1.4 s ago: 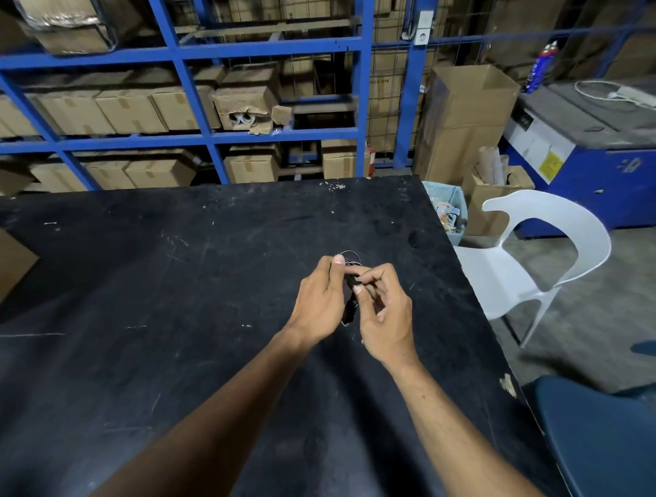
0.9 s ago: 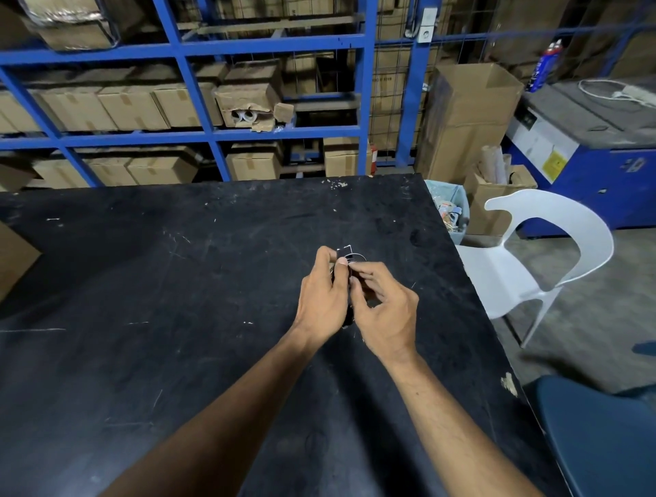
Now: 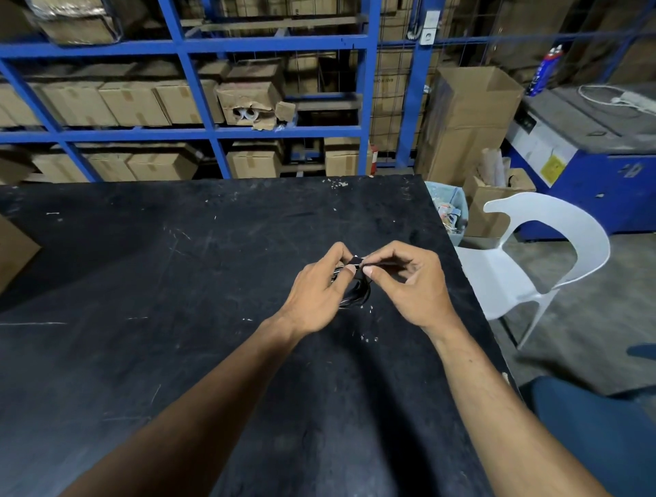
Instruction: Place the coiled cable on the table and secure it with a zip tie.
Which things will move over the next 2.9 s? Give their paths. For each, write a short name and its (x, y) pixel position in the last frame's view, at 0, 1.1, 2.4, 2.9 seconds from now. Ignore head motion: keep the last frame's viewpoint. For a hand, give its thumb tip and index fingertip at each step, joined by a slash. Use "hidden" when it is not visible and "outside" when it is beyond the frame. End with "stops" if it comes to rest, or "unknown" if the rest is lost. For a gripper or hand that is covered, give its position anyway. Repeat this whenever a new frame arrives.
coiled black and white cable: (353, 284) (350, 275) (345, 274) (343, 330)
left hand: (350, 264)/(350, 270) (346, 260)/(345, 266) (324, 268)/(319, 271) (328, 324)/(325, 331)
right hand: (368, 268)/(367, 265) (359, 263)/(367, 255) (362, 280)/(360, 282) (376, 338)/(367, 332)

